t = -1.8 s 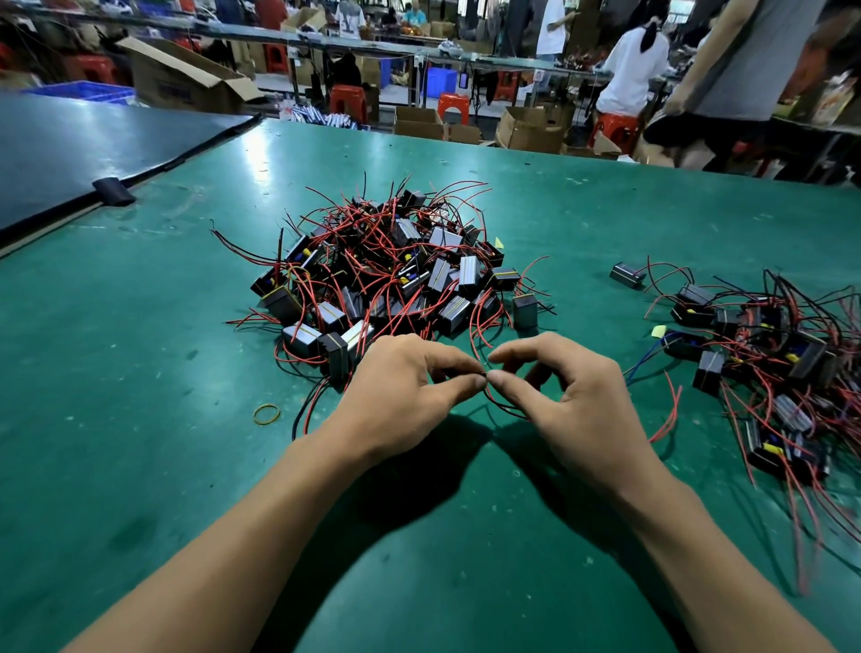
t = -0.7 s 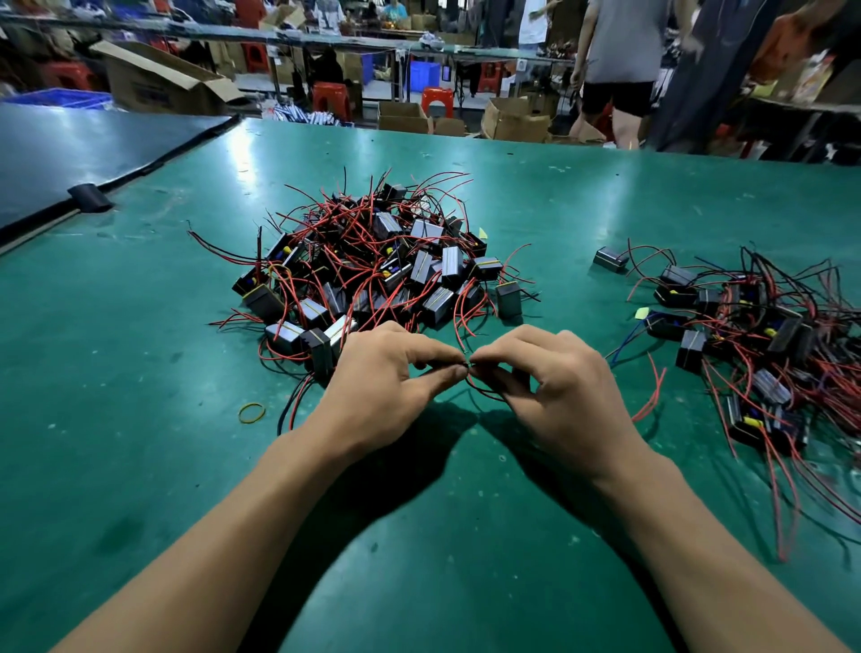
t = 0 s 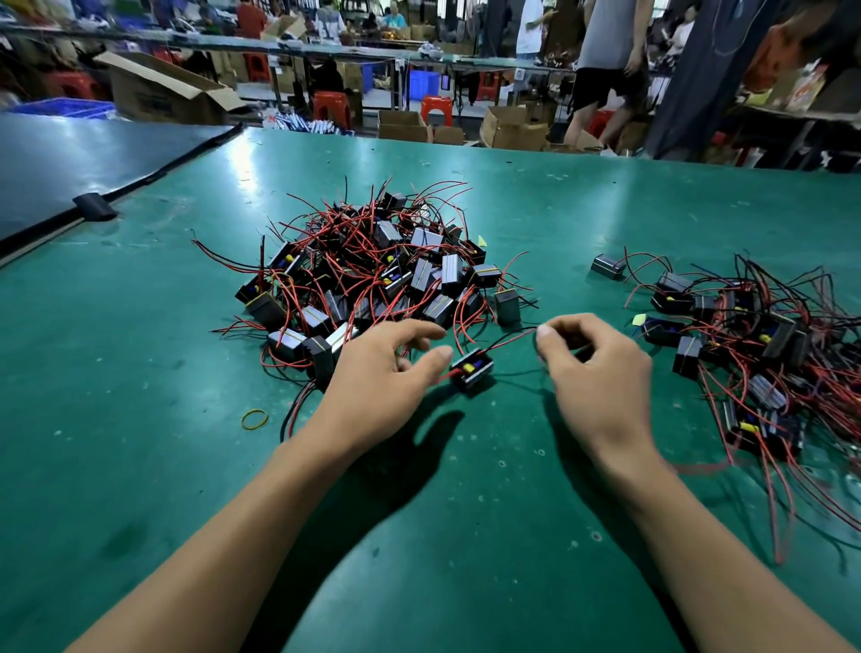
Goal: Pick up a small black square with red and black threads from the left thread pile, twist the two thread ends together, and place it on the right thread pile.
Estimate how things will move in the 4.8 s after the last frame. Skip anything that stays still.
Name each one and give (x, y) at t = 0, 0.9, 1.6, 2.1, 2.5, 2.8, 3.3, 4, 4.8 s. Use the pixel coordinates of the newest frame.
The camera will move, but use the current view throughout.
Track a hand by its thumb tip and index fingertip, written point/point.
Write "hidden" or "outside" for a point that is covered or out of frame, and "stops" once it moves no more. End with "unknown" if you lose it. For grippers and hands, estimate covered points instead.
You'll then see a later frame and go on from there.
small black box with red and black wires: (471, 369) hidden hidden (635, 339) stops
small black box with red and black wires: (507, 307) (507, 307) (507, 307) (507, 307) (501, 292) (501, 319) (500, 377) (524, 364) (495, 402)
small black box with red and black wires: (486, 275) (486, 275) (486, 275) (486, 275) (478, 276) (495, 214) (439, 398) stops
left hand: (449, 348)/(451, 333) (433, 369)/(455, 370) (429, 372)/(447, 372) (420, 363)/(438, 365) (417, 363)/(437, 362) (412, 356)/(432, 353) (451, 365)/(447, 350) (435, 365)/(446, 349) (502, 409)/(459, 340)
right hand: (543, 322)/(541, 335) (563, 350)/(564, 349) (580, 352)/(600, 335) (495, 314)/(525, 278) (494, 285)/(499, 280) (520, 223)/(515, 222) (469, 381)/(463, 346) (520, 372)/(522, 352) (508, 351)/(496, 354)

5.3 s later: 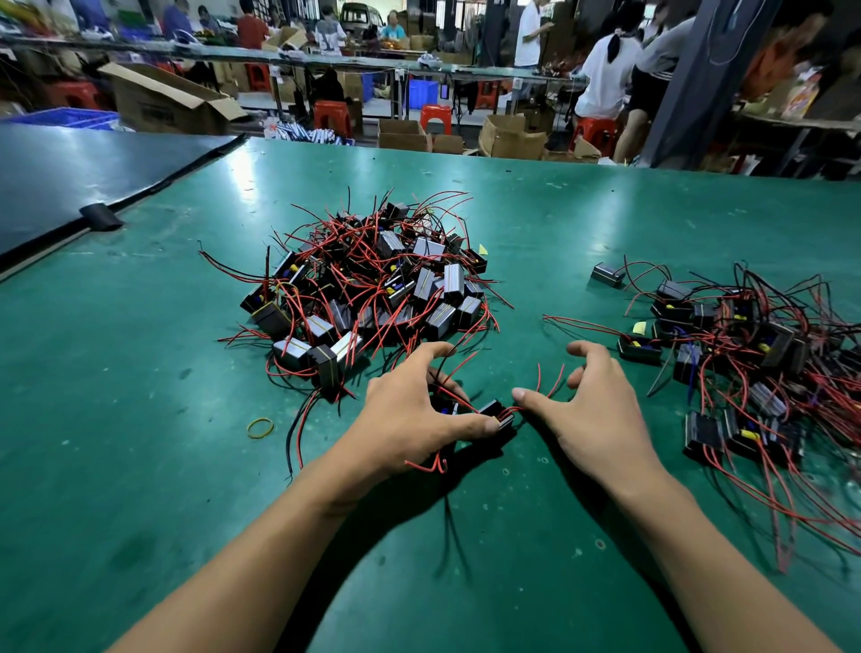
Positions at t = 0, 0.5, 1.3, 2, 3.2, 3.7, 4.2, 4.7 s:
small black box with red and black wires: (496, 417) (516, 405) (546, 386) hidden (495, 419) (498, 427) (512, 428) (507, 435)
small black box with red and black wires: (444, 404) (441, 401) (428, 421) (430, 423) (443, 423) hidden hidden hidden
left hand: (502, 417)/(459, 339) (478, 419)/(453, 336) (458, 368)/(467, 368) (454, 361)/(469, 349) (478, 367)/(484, 362) (486, 368)/(486, 368) (495, 383)/(496, 378) (482, 380)/(484, 380)
right hand: (513, 391)/(564, 346) (468, 390)/(456, 381) (506, 381)/(517, 382) (493, 373)/(500, 383) (487, 375)/(491, 377) (487, 364)/(493, 353) (503, 364)/(502, 382) (492, 379)/(489, 375)

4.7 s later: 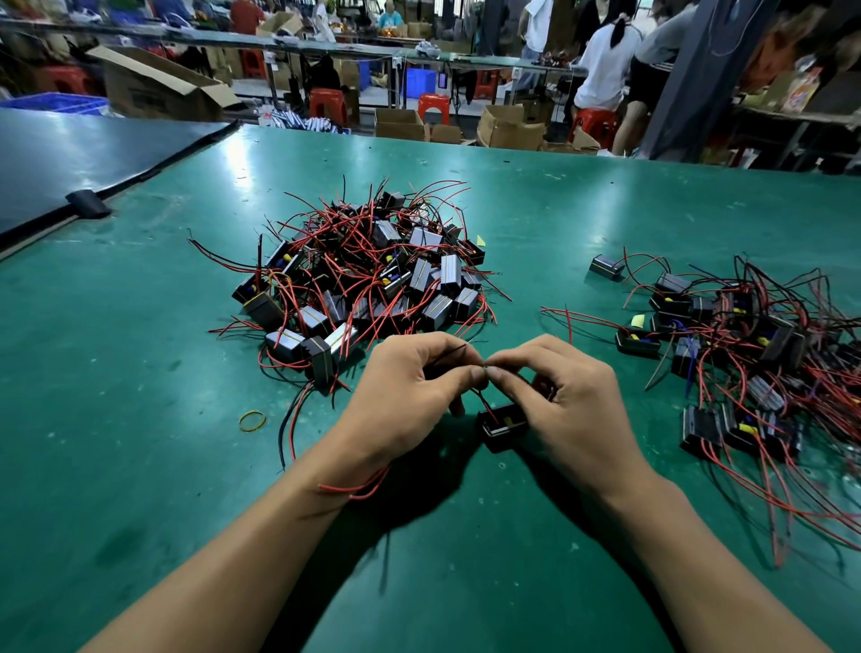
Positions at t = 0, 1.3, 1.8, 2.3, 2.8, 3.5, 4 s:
left hand: (479, 372)/(481, 371) (479, 368)/(483, 367) (478, 369)/(480, 369) (473, 368)/(477, 365) (471, 355)/(473, 347) (456, 360)/(455, 346) (466, 371)/(465, 361)
right hand: (489, 371)/(486, 366) (493, 361)/(500, 371) (489, 361)/(491, 385) (496, 368)/(496, 361) (493, 357)/(493, 370) (489, 384)/(484, 351) (485, 382)/(486, 354)

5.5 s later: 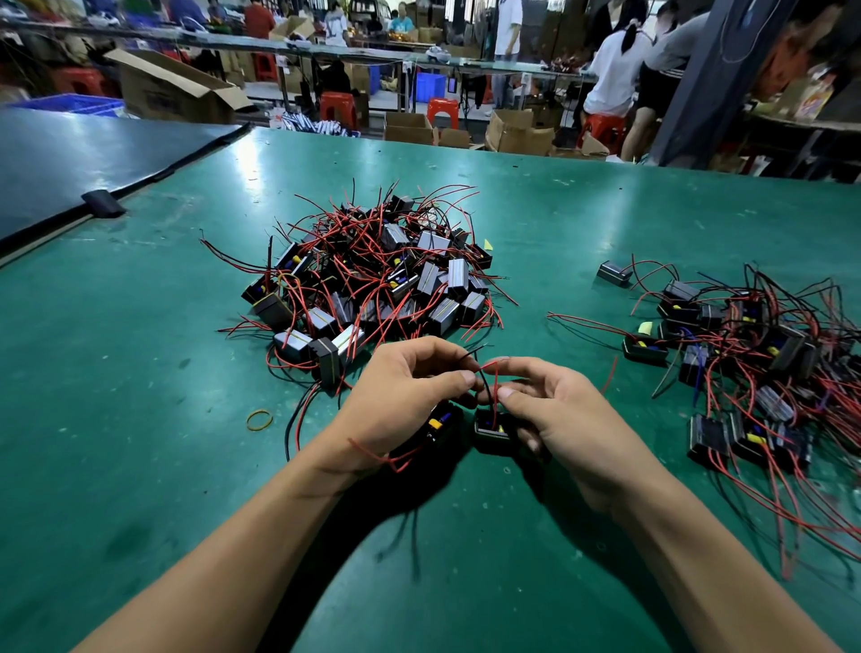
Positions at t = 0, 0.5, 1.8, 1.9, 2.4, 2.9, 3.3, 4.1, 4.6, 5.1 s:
left hand: (469, 380)/(473, 369) (470, 382)/(475, 371) (477, 364)/(482, 361) (477, 363)/(480, 361) (481, 368)/(481, 362) (486, 375)/(486, 374) (480, 372)/(480, 366) (485, 377)/(487, 377) stops
right hand: (499, 390)/(485, 369) (494, 393)/(479, 370) (484, 382)/(478, 384) (484, 383)/(478, 385) (491, 364)/(490, 357) (493, 364)/(501, 399) (504, 369)/(492, 362) (494, 373)/(498, 386) (499, 379)/(498, 367) (489, 386)/(492, 376)

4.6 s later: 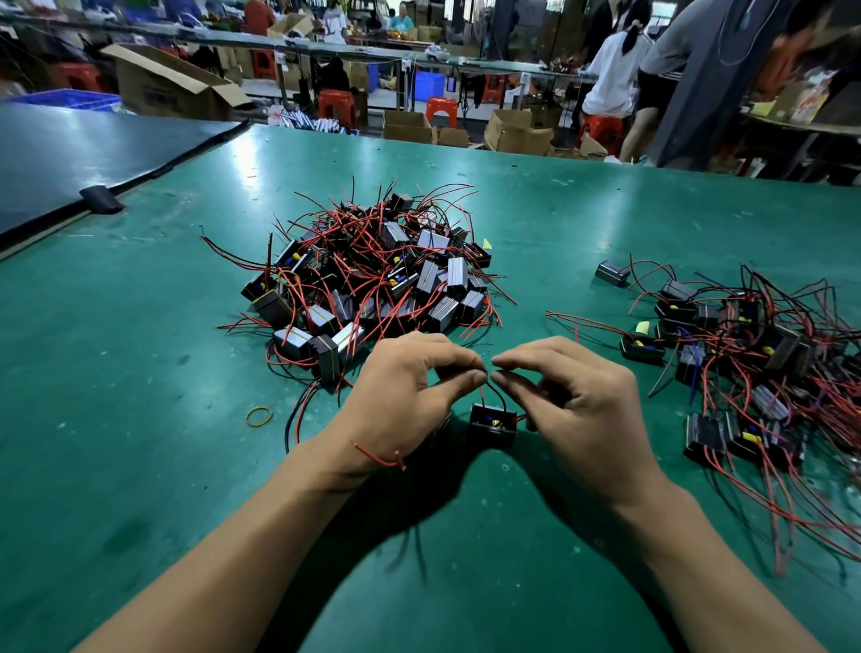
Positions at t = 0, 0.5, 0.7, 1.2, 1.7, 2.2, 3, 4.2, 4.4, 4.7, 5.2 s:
small black box with red and black wires: (492, 425) (491, 424) (491, 424) (492, 426) (491, 425) (591, 378) hidden hidden hidden hidden hidden
small black box with red and black wires: hidden hidden hidden hidden hidden (554, 355) hidden (627, 350) stops
small black box with red and black wires: (472, 306) (472, 306) (472, 306) (472, 306) (472, 306) (472, 306) (472, 306) (477, 294) (478, 290) (455, 226) (429, 370)
left hand: (481, 375)/(482, 368) (482, 378)/(483, 375) (481, 378)/(482, 371) (488, 379)/(486, 377) (490, 365)/(486, 367) (473, 377)/(490, 370) (441, 363)/(457, 361) (431, 358)/(442, 338) (432, 359)/(433, 326) (420, 324)/(442, 339) (434, 347)/(440, 341)
right hand: (498, 376)/(498, 363) (488, 382)/(491, 373) (488, 382)/(488, 380) (492, 372)/(497, 389) (497, 371)/(504, 387) (596, 321)/(613, 319) (566, 348)/(600, 347) (471, 296)/(487, 281) (483, 241)/(485, 247) (465, 228)/(472, 214) (445, 318)/(459, 318)

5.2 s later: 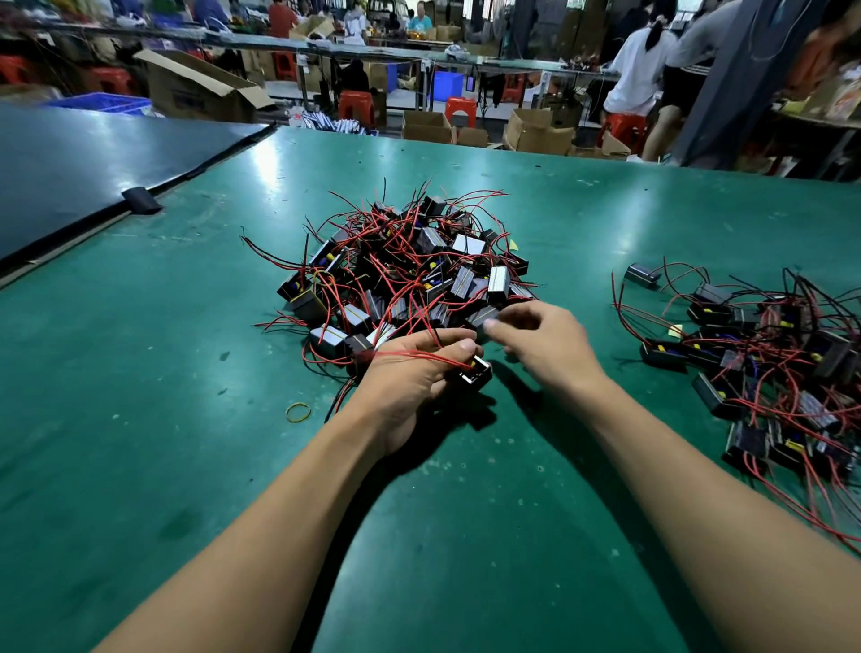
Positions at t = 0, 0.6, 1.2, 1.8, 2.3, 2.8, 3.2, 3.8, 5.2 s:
small black box with red and black wires: (474, 373) (476, 395) (485, 403) (501, 418) (509, 425) (527, 421) (531, 426) (501, 431) hidden
small black box with red and black wires: (484, 319) (524, 245) (547, 347) (549, 398) (558, 407) (576, 427) (592, 444) (596, 450) hidden
left hand: (471, 350)/(476, 343) (480, 392)/(484, 362) (488, 381)/(488, 373) (497, 379)/(471, 362) (523, 398)/(485, 397) (545, 452)/(511, 407) (539, 418)/(508, 392) (512, 370)/(516, 367) (516, 377)/(521, 372)
right hand: (479, 320)/(492, 320) (511, 224)/(513, 242) (556, 364)/(553, 328) (560, 392)/(545, 370) (527, 427)/(526, 416) (563, 385)/(564, 382) (564, 395)/(567, 383) (560, 390)/(559, 361) (536, 386)/(545, 370)

